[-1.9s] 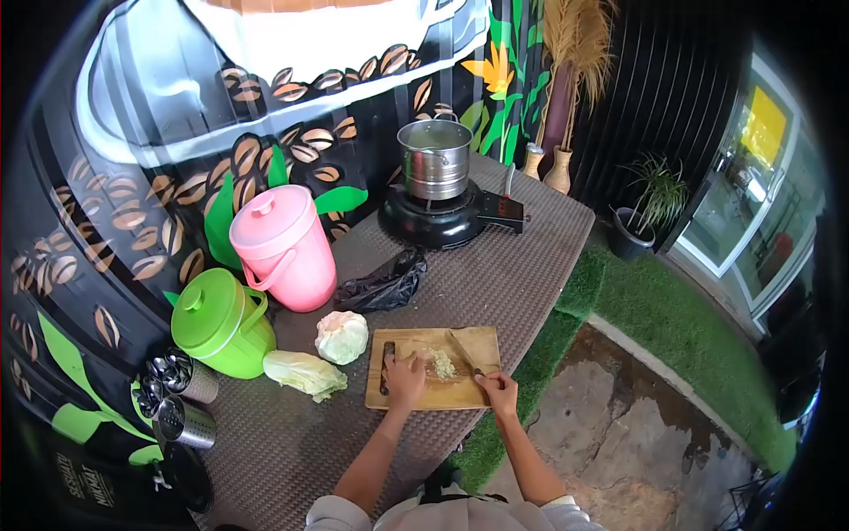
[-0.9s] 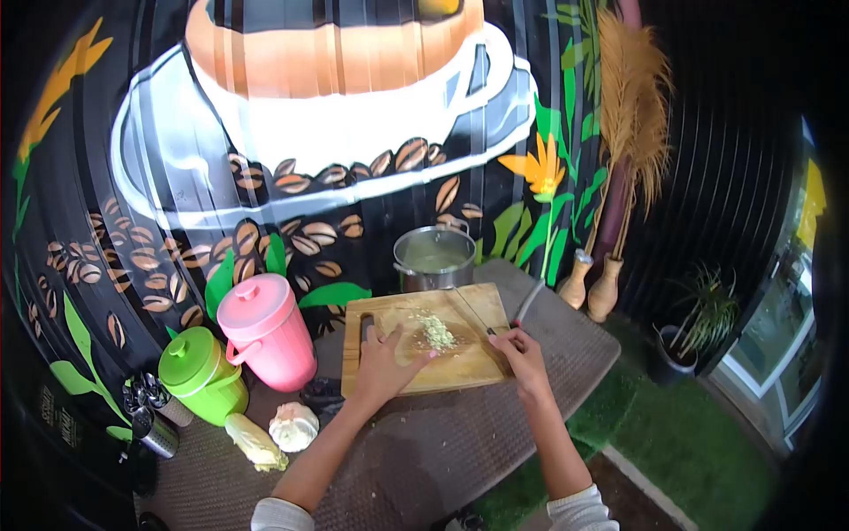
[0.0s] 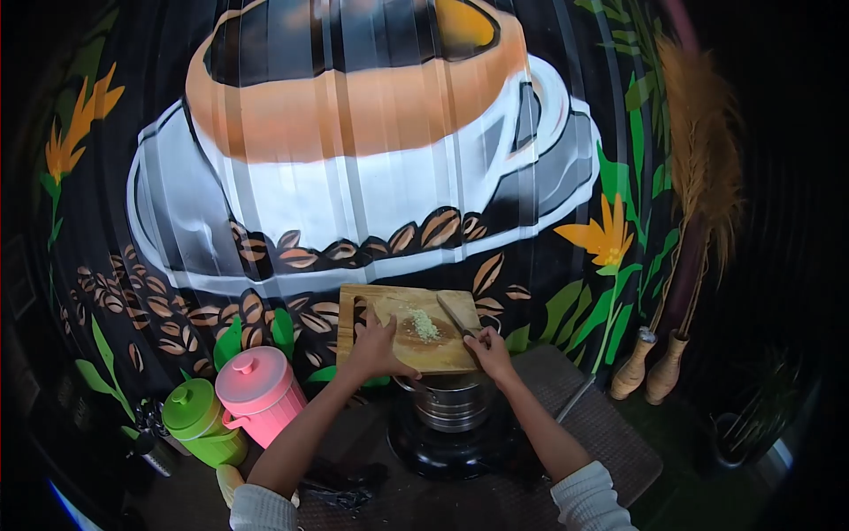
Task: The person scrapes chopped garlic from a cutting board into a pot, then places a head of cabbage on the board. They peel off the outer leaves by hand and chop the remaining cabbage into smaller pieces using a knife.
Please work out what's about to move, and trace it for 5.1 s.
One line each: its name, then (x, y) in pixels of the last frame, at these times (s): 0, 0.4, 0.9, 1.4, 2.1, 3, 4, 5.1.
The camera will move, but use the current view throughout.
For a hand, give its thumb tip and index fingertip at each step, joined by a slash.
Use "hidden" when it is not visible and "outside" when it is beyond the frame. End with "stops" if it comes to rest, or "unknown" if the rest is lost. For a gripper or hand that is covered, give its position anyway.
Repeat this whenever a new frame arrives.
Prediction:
black-handled kitchen knife: (460, 323) (455, 332) (460, 333) (420, 364) (418, 350) (415, 363) (412, 360) (446, 364)
left hand: (413, 379)/(390, 316) (410, 382)/(394, 318) (415, 384)/(399, 318) (425, 389)/(389, 331) (410, 391)/(399, 325) (408, 380)/(402, 322) (415, 381)/(393, 306) (411, 384)/(409, 323)
right hand: (465, 336)/(478, 341) (463, 350)/(476, 350) (467, 353)/(481, 351) (427, 387)/(436, 389) (420, 383)/(427, 376) (419, 386)/(432, 371) (427, 390)/(436, 377) (445, 395)/(455, 390)

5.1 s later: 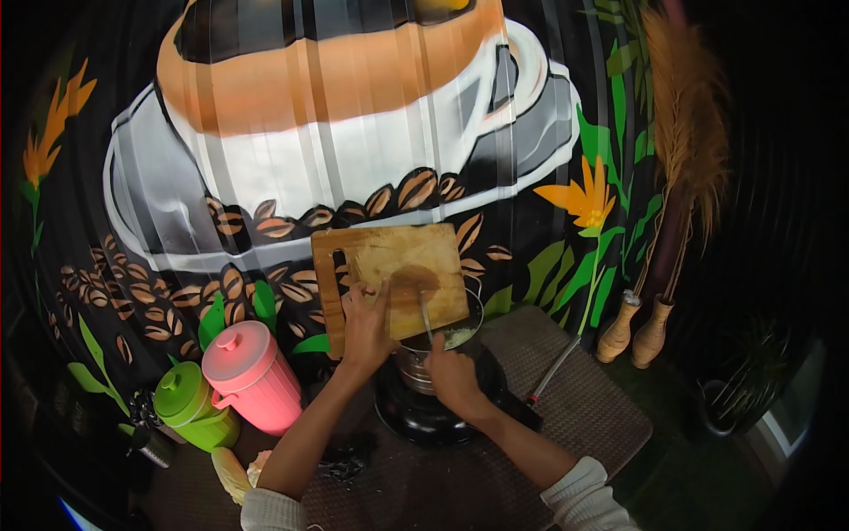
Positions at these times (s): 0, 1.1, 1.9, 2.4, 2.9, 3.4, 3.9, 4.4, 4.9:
wooden cutting board: (390, 287) (378, 284) (358, 295) (360, 302) (398, 382) (411, 486) (393, 528) stops
black-handled kitchen knife: (427, 323) (403, 313) (442, 334) (438, 343) (521, 418) outside outside outside outside
left hand: (392, 344)/(386, 282) (390, 344)/(368, 281) (381, 359)/(340, 306) (382, 371)/(345, 316) (391, 473)/(360, 412) outside/(379, 518) outside outside (266, 511)/(269, 502)
right hand: (427, 355)/(438, 349) (417, 354)/(422, 347) (463, 356)/(462, 360) (459, 373)/(468, 361) (517, 431)/(512, 430) outside outside outside outside

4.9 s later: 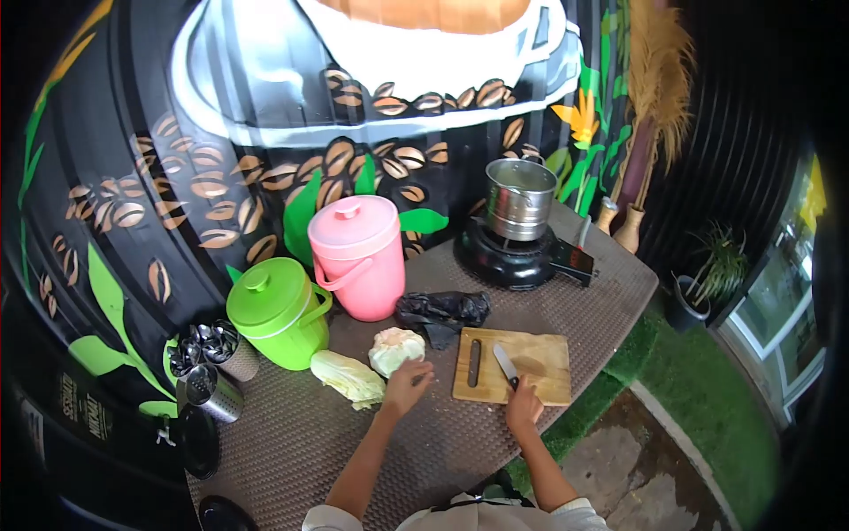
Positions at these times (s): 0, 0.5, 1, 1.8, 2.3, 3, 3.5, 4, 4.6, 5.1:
black-handled kitchen knife: (509, 370) (532, 400) stops
round head of cabbage: (395, 352) (397, 352) (408, 354) (503, 378) (506, 373) (509, 374) (504, 378) (501, 377) stops
left hand: (432, 377)/(430, 366) (406, 384)/(382, 335) (397, 375)/(396, 332) (499, 359)/(497, 366) (514, 370)/(499, 343) (514, 387)/(519, 360) (522, 364)/(528, 353) (510, 356)/(508, 348) (505, 349)/(503, 345) (494, 371)/(500, 353)
right hand: (512, 388)/(524, 375) (403, 378)/(405, 333) (416, 373)/(413, 335) (525, 360)/(522, 390) (536, 366)/(531, 389) (532, 385)/(529, 386) (514, 385)/(533, 359) (522, 380)/(524, 354) (515, 374)/(521, 361) (512, 368)/(513, 367)

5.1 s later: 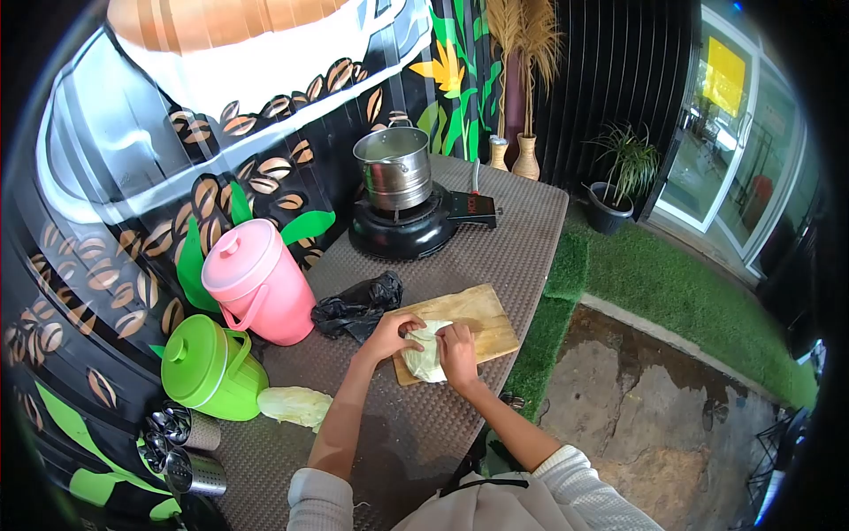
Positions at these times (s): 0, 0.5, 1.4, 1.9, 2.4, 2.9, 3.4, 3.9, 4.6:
round head of cabbage: (428, 350) (431, 350) (430, 334) (437, 319) (453, 316) (462, 309) stops
left hand: (424, 347)/(423, 328) (421, 354)/(412, 328) (421, 332)/(409, 322) (425, 304)/(421, 301) (439, 305)/(440, 297) (455, 300)/(455, 289) (463, 298)/(462, 287) (460, 306)/(465, 294) (466, 306)/(464, 286)
right hand: (440, 338)/(441, 336) (438, 331)/(442, 327) (440, 355)/(434, 311) (447, 334)/(447, 303) (459, 321)/(453, 294) (471, 317)/(466, 290) (478, 314)/(475, 289) (479, 313)/(473, 294) (480, 306)/(477, 290)

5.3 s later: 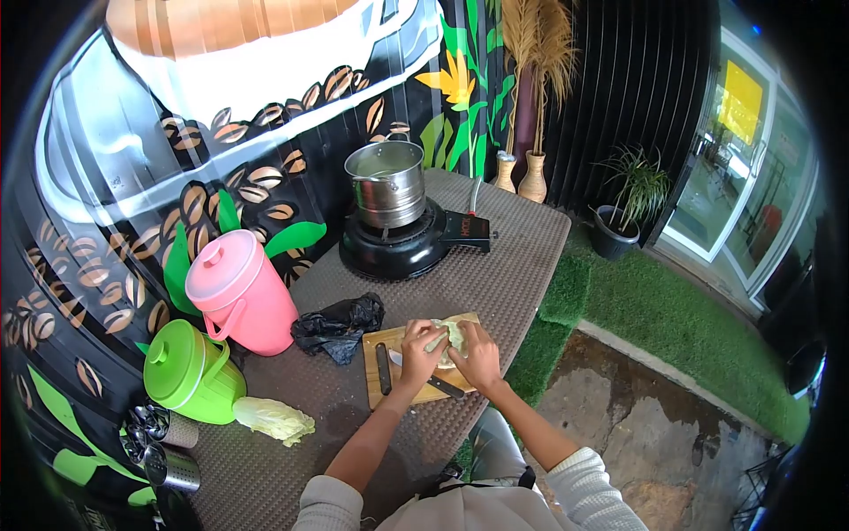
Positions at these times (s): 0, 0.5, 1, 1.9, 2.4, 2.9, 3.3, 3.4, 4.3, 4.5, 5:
round head of cabbage: (444, 342) (438, 337) (431, 335) (434, 332) (442, 332) (442, 333) (434, 334) (435, 335) (407, 351) stops
left hand: (447, 341)/(444, 329) (424, 328)/(426, 319) (417, 326)/(420, 316) (424, 329)/(425, 312) (448, 338)/(433, 314) (452, 344)/(430, 316) (442, 341)/(421, 319) (442, 339)/(421, 318) (398, 362)/(392, 336) stops
right hand: (450, 348)/(462, 327) (442, 355)/(442, 313) (433, 350)/(436, 307) (434, 344)/(444, 302) (442, 352)/(449, 301) (448, 353)/(453, 310) (445, 352)/(445, 312) (445, 352)/(446, 313) (415, 359)/(415, 326) (413, 359)/(414, 328) (422, 342)/(424, 338)

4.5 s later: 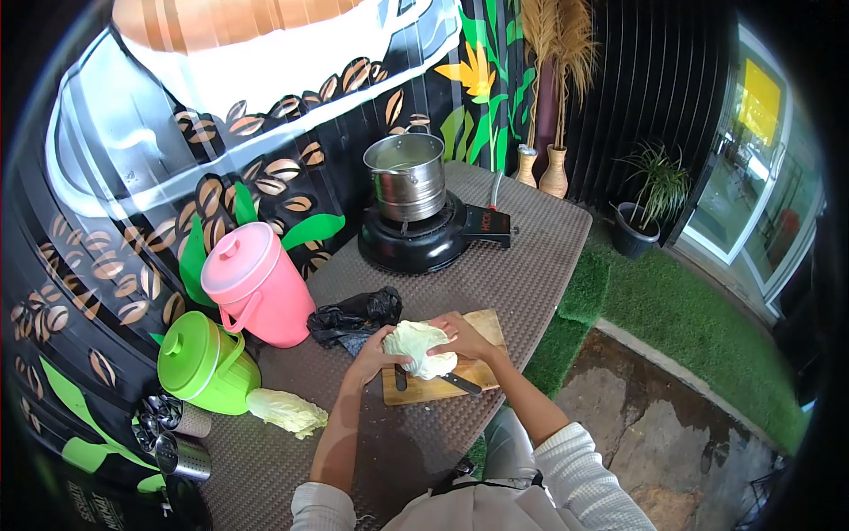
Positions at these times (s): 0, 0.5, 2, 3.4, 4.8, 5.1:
round head of cabbage: (421, 349) (421, 350) (433, 339) (457, 329) (452, 342) (449, 333)
left hand: (412, 361)/(406, 334) (412, 362)/(405, 334) (430, 353)/(415, 326) (446, 341)/(428, 311) (438, 348)/(436, 318) (437, 340)/(432, 316)
right hand: (429, 356)/(431, 324) (439, 339)/(441, 334) (440, 357)/(446, 318) (472, 334)/(465, 319) (459, 324)/(450, 323) (473, 306)/(459, 310)

